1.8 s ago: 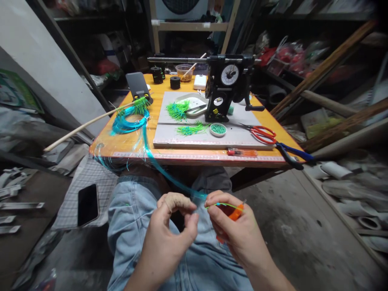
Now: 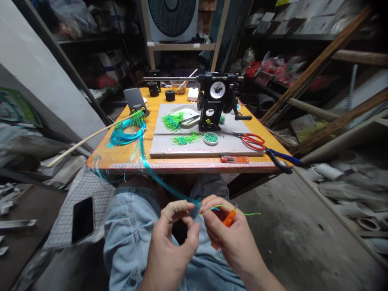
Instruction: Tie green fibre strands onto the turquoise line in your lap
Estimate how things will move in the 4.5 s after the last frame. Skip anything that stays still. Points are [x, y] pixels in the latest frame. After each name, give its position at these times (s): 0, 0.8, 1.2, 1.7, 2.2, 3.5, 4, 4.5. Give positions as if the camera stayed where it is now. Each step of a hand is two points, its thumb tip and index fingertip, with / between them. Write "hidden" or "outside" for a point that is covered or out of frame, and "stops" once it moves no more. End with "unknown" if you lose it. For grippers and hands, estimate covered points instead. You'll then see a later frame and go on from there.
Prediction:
green fibre strand: [229, 207] [218, 211] [214, 210] [214, 211] [212, 201] [211, 209] stops
orange-handled tool: [228, 221] [223, 225] [222, 225] [223, 225] [222, 226] [222, 229] stops
left hand: [191, 222]/[189, 206] [189, 222]/[191, 228] [187, 223]/[191, 228] [187, 223]/[191, 218] [186, 223]/[191, 224] [186, 223]/[190, 230] [186, 225]/[191, 232] [185, 225]/[189, 229]
right hand: [204, 210]/[204, 217] [200, 213]/[199, 221] [199, 212]/[199, 221] [199, 211]/[200, 221] [199, 212]/[200, 222] [197, 217]/[195, 222] stops

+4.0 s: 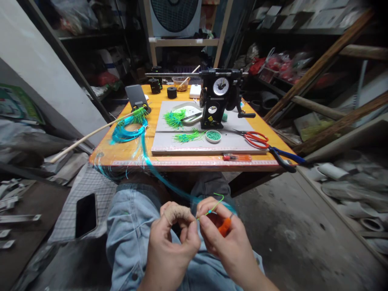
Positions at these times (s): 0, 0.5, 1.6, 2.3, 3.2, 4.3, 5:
green fibre strand: [213, 207] [214, 206] [209, 210] [215, 214] [217, 203] [229, 200] [223, 204]
left hand: [189, 222]/[193, 229] [188, 222]/[192, 226] [191, 221]/[193, 211] [196, 222]/[200, 227] [195, 221]/[196, 220] [193, 220]/[192, 216] [189, 221]/[192, 221]
right hand: [200, 214]/[200, 221] [201, 214]/[200, 219] [211, 204]/[193, 203] [205, 211]/[192, 207] [202, 211]/[200, 218] [203, 208]/[202, 217] [201, 211]/[201, 221]

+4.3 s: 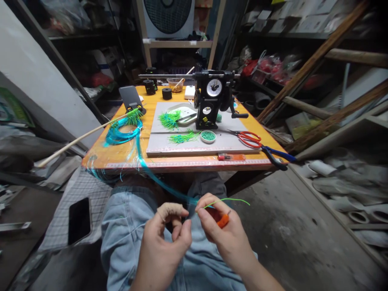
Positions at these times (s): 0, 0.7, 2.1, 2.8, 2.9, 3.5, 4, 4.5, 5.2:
green fibre strand: [223, 200] [217, 204] [215, 201] [212, 207] [211, 207] hidden hidden [182, 203] [189, 214]
orange-handled tool: [222, 222] [221, 225] [219, 223] [225, 218] [223, 217] [209, 209] [215, 130] [217, 177] [218, 201]
left hand: [187, 221]/[187, 216] [184, 222]/[187, 222] [184, 221]/[191, 228] [180, 218]/[185, 216] [172, 213]/[179, 201] [194, 200]/[195, 204] [182, 197]/[179, 197] [182, 203]/[180, 219] [188, 216]/[184, 230]
right hand: [197, 208]/[197, 218] [195, 212]/[196, 222] [194, 216]/[198, 228] [200, 205]/[196, 214] [198, 207]/[193, 215] [187, 213]/[192, 217] [209, 136]/[208, 139] [190, 183]/[191, 183] [190, 215]/[195, 205]

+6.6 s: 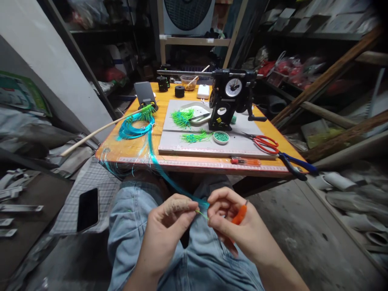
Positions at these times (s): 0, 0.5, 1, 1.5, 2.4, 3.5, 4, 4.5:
green fibre strand: [203, 215] [195, 213] [194, 214] [194, 208] [204, 204] [201, 213] [198, 212] [191, 206]
orange-handled tool: [238, 219] [234, 217] [233, 215] [246, 234] [249, 230] [235, 226] [232, 228] [217, 236]
left hand: [195, 211]/[198, 210] [197, 212]/[190, 198] [194, 216]/[191, 197] [189, 213]/[188, 189] [189, 207]/[192, 211] [194, 214]/[199, 219] [193, 210]/[191, 214] [188, 204]/[186, 210]
right hand: [204, 222]/[208, 204] [199, 224]/[213, 212] [199, 215]/[207, 212] [224, 210]/[217, 219] [225, 206]/[215, 203] [207, 217]/[204, 213] [205, 217]/[204, 223] [186, 232]/[186, 245]

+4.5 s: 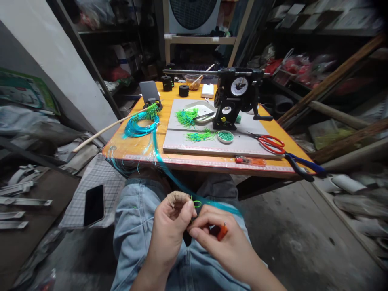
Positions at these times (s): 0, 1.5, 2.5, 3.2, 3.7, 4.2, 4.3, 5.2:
green fibre strand: [196, 203] [194, 203] [201, 211] [198, 213] [194, 198] [195, 206] [196, 206] [195, 199]
orange-handled tool: [222, 233] [204, 213] [211, 217] [224, 214] [201, 208] [201, 212] [201, 213] [258, 197]
left hand: [193, 201]/[190, 207] [192, 201]/[190, 203] [195, 211]/[197, 219] [197, 209]/[196, 215] [189, 204]/[192, 207] [192, 203]/[190, 209] [192, 203]/[190, 209] [186, 200]/[183, 204]
right hand: [190, 229]/[190, 241] [204, 218]/[186, 207] [215, 219]/[200, 209] [221, 221]/[198, 217] [205, 216]/[193, 206] [202, 218]/[195, 222] [203, 218]/[195, 221] [250, 195]/[243, 178]

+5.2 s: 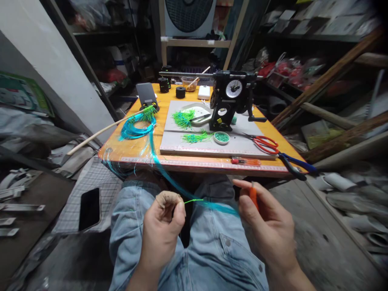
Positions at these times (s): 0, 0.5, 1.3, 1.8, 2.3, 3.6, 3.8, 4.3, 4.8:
green fibre strand: [192, 200] [203, 203] [201, 200] [211, 208] [213, 212] [217, 205] [217, 209] [208, 215] [225, 220]
orange-handled tool: [253, 196] [297, 161] [280, 157] [254, 230] [248, 232] [269, 216] [254, 219] [257, 219] [241, 210]
blue-handled pliers: [293, 162] [290, 159] [273, 148] [237, 218] [232, 220] [291, 151] stops
red-handled scissors: [261, 143] [261, 143] [255, 148] [260, 149] stops
left hand: [183, 201]/[180, 205] [197, 203]/[190, 211] [197, 203]/[193, 211] [203, 210]/[200, 219] [210, 221]/[220, 236] [214, 213]/[223, 225] [217, 218]/[223, 236] [213, 215]/[216, 209] [216, 211]/[200, 183]
right hand: [245, 195]/[239, 179] [285, 159]/[293, 155] [271, 151]/[272, 145] [239, 227]/[230, 221] [235, 227]/[229, 228] [233, 202]/[225, 193] [221, 211]/[219, 216] [225, 205]/[222, 208] [214, 214]/[210, 217]

